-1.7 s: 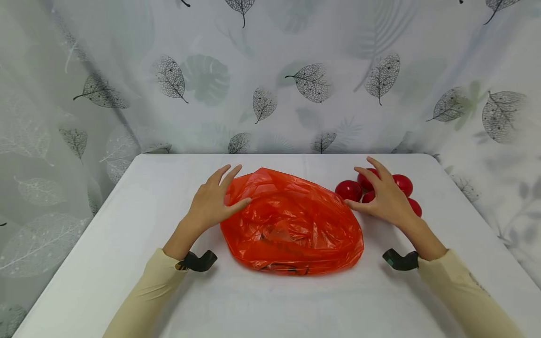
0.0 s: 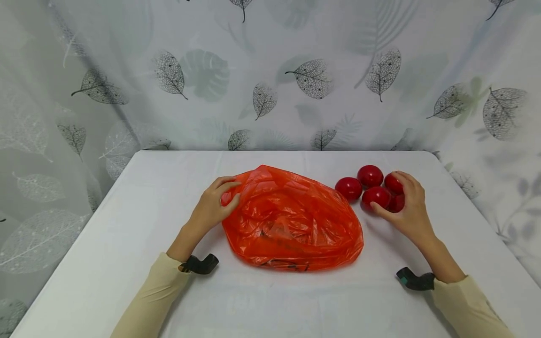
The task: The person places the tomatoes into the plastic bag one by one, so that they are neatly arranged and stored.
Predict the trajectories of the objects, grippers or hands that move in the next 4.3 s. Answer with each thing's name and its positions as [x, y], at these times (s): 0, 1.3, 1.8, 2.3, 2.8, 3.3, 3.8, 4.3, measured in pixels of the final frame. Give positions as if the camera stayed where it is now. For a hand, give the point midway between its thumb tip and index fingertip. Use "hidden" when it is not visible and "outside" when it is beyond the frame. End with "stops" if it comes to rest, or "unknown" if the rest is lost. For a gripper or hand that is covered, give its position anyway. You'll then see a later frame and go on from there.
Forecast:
right hand: [386, 191] [402, 201] [401, 203] [403, 204] [407, 200] [413, 193] [410, 190] [403, 188]

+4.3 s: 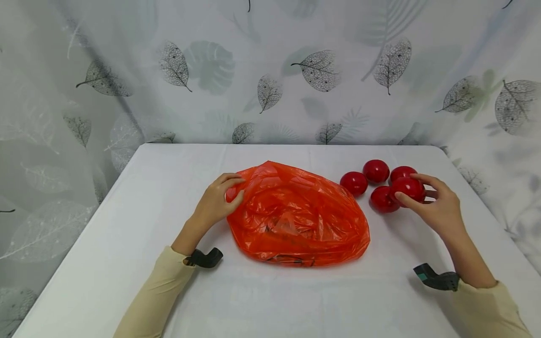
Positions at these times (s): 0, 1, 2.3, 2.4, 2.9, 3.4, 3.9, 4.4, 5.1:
red tomato: [407, 192] [389, 190] [356, 191] [353, 191] [343, 197] [340, 199] [335, 202] [333, 205] [332, 207]
right hand: [410, 184] [392, 183] [359, 187] [355, 188] [344, 195] [343, 196] [337, 202] stops

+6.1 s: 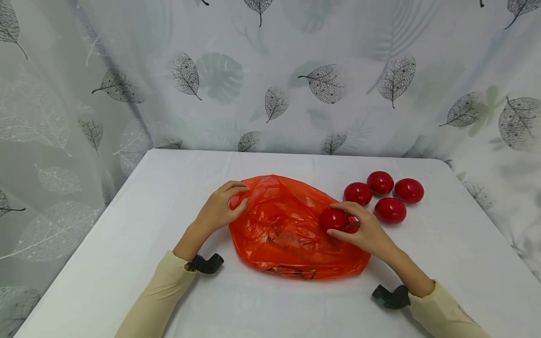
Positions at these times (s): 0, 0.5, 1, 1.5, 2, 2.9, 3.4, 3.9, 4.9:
right hand: [334, 220] [333, 222] [332, 224] [331, 223] [332, 223] [343, 222] [353, 216] [364, 211] [386, 202]

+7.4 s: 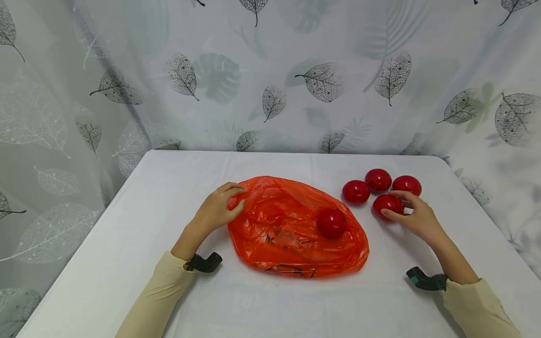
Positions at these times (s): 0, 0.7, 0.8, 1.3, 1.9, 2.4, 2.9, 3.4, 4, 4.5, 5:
red tomato: [388, 207] [389, 208] [389, 207] [385, 206] [379, 205] [370, 205] [361, 203] [348, 196] [333, 194] [322, 195] [315, 200]
right hand: [389, 202] [391, 202] [390, 202] [387, 202] [382, 202] [373, 202] [364, 199] [351, 193] [336, 191] [324, 193] [316, 197]

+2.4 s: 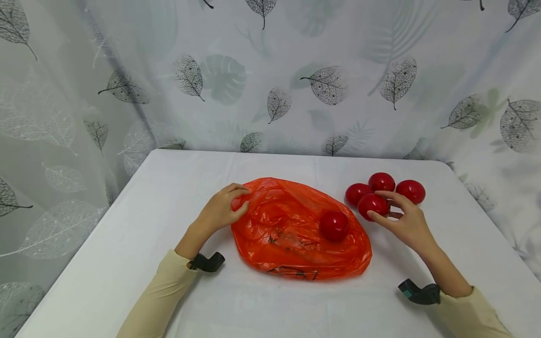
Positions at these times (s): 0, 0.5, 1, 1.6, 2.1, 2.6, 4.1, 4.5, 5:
red tomato: [374, 207] [365, 205] [352, 198] [336, 196] [326, 197] [319, 202] [313, 209] stops
right hand: [377, 204] [368, 202] [355, 195] [340, 193] [328, 195] [320, 199] [319, 203] [322, 202] [330, 200]

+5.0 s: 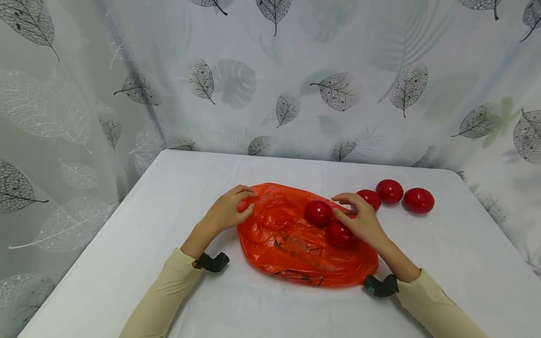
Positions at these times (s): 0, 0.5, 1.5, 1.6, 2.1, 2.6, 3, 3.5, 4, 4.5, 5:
right hand: [337, 205] [348, 200] [368, 191] [368, 191] [368, 194] [369, 196] [369, 198] [369, 199] [371, 195] [368, 194] [363, 193]

